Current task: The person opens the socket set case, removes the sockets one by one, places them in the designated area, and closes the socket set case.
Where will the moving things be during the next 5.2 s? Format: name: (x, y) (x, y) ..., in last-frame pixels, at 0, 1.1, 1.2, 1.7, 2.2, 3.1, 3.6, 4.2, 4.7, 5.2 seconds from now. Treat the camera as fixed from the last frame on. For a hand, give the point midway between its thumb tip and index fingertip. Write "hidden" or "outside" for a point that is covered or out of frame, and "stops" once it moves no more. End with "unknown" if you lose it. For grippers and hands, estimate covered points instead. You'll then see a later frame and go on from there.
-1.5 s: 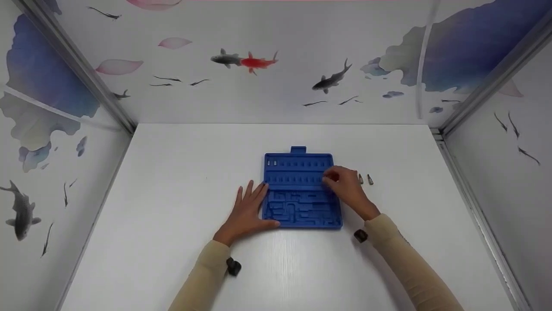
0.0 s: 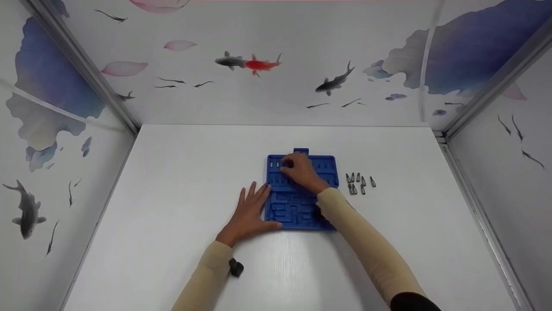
small metal bit socket: (278, 164) (278, 164) (278, 165) (279, 164) (283, 155) (336, 182) (361, 188) (372, 191) (367, 190) (367, 191)
right hand: (286, 166) (283, 164) (283, 164) (282, 164) (286, 157) (338, 184) (363, 190) (375, 194) (370, 192) (336, 181)

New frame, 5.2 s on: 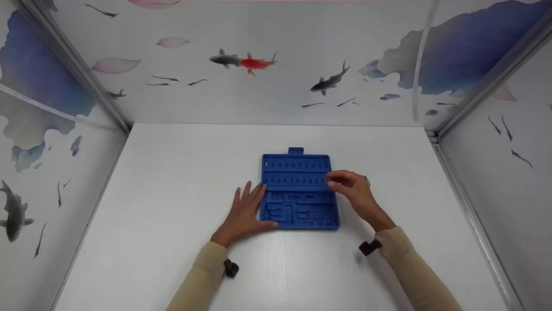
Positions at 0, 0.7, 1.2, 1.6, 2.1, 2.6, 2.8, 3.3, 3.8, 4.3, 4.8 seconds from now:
right hand: (331, 180) (290, 170) (277, 166) (276, 166) (273, 164) stops

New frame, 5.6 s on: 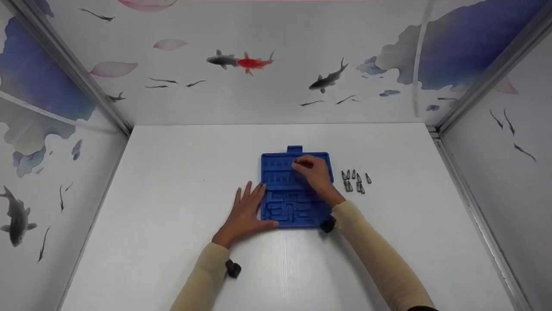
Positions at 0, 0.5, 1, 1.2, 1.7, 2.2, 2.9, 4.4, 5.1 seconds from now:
small metal bit socket: (293, 163) (312, 177) (341, 185) (354, 188) (366, 189) (367, 189) (368, 188) hidden hidden
right hand: (297, 165) (315, 179) (344, 188) (356, 190) (370, 192) (370, 192) (371, 191) (357, 190) (352, 189)

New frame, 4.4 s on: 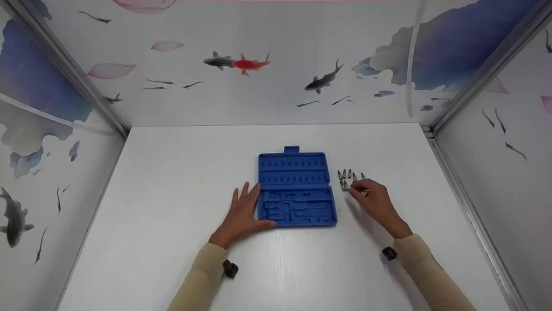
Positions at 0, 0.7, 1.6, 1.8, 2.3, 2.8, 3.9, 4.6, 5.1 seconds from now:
right hand: (353, 189) (348, 188) (339, 178) (338, 175) (332, 161) (328, 159) (330, 147) (337, 149) (339, 160)

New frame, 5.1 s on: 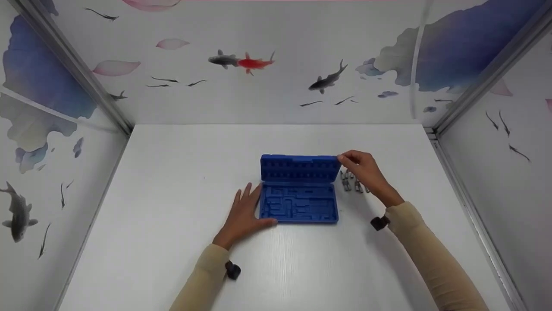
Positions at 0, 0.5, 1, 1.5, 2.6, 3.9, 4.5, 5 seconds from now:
blue plastic socket set case: (298, 189) (299, 194) (299, 198) stops
right hand: (342, 160) (342, 175) (342, 189) (339, 201) (338, 210) (338, 211) (338, 214) (336, 210)

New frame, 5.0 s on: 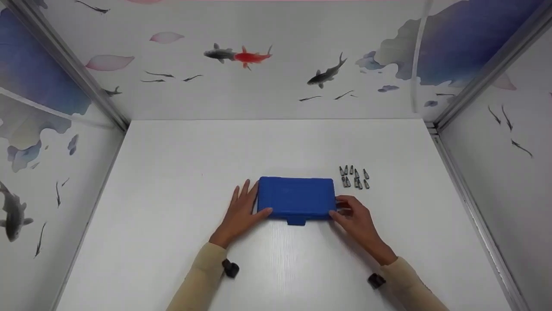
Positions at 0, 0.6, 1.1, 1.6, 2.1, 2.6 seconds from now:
right hand: (335, 206) (323, 211) (309, 215) (308, 212) (305, 210) (305, 208)

